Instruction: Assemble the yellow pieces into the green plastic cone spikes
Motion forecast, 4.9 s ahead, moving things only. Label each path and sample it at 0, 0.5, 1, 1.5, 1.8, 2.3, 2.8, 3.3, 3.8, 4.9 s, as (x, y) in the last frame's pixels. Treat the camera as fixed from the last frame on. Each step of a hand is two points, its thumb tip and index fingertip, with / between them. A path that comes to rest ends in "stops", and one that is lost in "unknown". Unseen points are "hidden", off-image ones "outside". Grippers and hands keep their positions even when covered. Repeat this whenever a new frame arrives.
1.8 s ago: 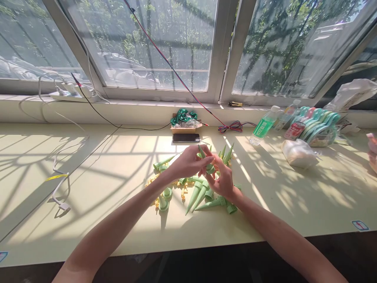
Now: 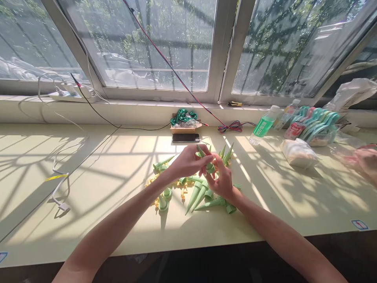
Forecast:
green plastic cone spike: (206, 160) (206, 159) (205, 159) (205, 159) (206, 159) (205, 157) (202, 155) (200, 153) (202, 155) (204, 157)
small yellow plastic valve piece: hidden hidden hidden hidden hidden hidden (207, 156) (207, 158) (205, 165) (206, 168)
left hand: (216, 159)/(211, 162) (217, 159)/(211, 162) (217, 159)/(210, 162) (217, 159)/(209, 162) (219, 157)/(213, 160) (217, 155)/(212, 156) (211, 151)/(206, 156) (208, 149)/(204, 154) (209, 156)/(207, 155) (211, 159)/(208, 161)
right hand: (204, 171)/(209, 155) (205, 170)/(210, 155) (205, 171)/(209, 155) (206, 171)/(210, 155) (208, 169)/(212, 154) (204, 169)/(212, 153) (210, 166)/(208, 157) (209, 165)/(207, 158) (208, 169)/(207, 167) (206, 171)/(208, 175)

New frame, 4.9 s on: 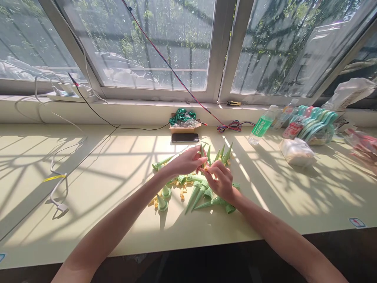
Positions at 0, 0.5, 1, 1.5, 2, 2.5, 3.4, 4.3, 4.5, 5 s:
green plastic cone spike: (203, 156) (203, 157) (203, 156) (202, 156) (202, 156) (197, 156) (192, 153) (194, 155) stops
left hand: (210, 159)/(207, 160) (210, 159)/(206, 161) (210, 158)/(206, 161) (208, 154)/(204, 159) (208, 154)/(204, 158) (206, 151)/(197, 156) (205, 142)/(191, 148) (205, 145)/(195, 152) stops
right hand: (205, 171)/(207, 175) (206, 172)/(208, 177) (206, 170)/(208, 176) (205, 171)/(208, 176) (205, 170)/(208, 176) (204, 170)/(204, 170) (196, 176)/(192, 174) (187, 197)/(188, 200) (188, 194)/(187, 197) (204, 170)/(203, 170)

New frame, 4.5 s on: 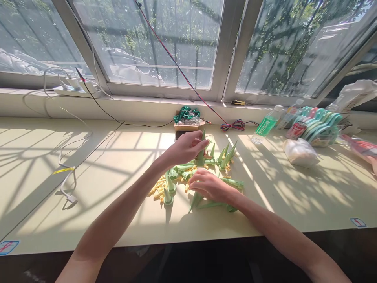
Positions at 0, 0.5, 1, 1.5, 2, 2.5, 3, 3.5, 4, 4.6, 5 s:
left hand: (212, 142)/(199, 148) (210, 144)/(199, 149) (208, 142)/(202, 148) (209, 143)/(199, 148) (210, 147)/(200, 150) (211, 149)/(200, 151) stops
right hand: (192, 189)/(191, 192) (209, 166)/(207, 167) (212, 161)/(208, 158) (213, 161)/(208, 155) (212, 162)/(209, 157) (211, 163)/(207, 160) (211, 163)/(208, 160) (211, 163)/(208, 165) (210, 165)/(208, 163) (211, 165)/(209, 167) (210, 165)/(209, 168)

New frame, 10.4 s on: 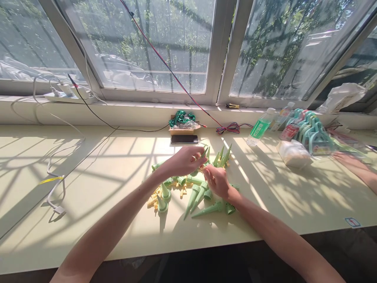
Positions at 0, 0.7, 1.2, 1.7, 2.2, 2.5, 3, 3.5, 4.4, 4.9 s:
left hand: (207, 159)/(199, 163) (207, 157)/(198, 162) (208, 160)/(200, 164) (208, 160)/(201, 165) (206, 157)/(200, 161) (207, 158)/(200, 162) (208, 160)/(202, 165) (209, 162)/(206, 167) (209, 166)/(210, 159) (208, 164)/(210, 155)
right hand: (205, 171)/(208, 181) (203, 171)/(203, 169) (203, 172)/(203, 173) (205, 171)/(206, 177) (203, 171)/(203, 168) (203, 171)/(203, 171) (204, 171)/(203, 173) (205, 169)/(206, 172) (206, 169)/(209, 171) (203, 171)/(209, 174)

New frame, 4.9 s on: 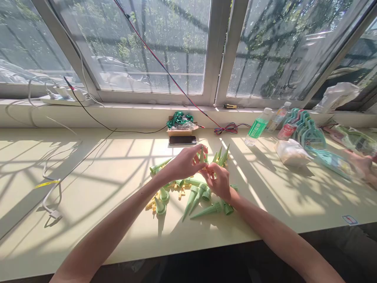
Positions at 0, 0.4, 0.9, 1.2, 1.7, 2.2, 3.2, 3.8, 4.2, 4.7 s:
left hand: (206, 164)/(207, 156) (204, 164)/(206, 158) (203, 163)/(206, 160) (202, 164)/(205, 161) (203, 165)/(204, 163) (205, 165)/(205, 163) (204, 156)/(204, 162) stops

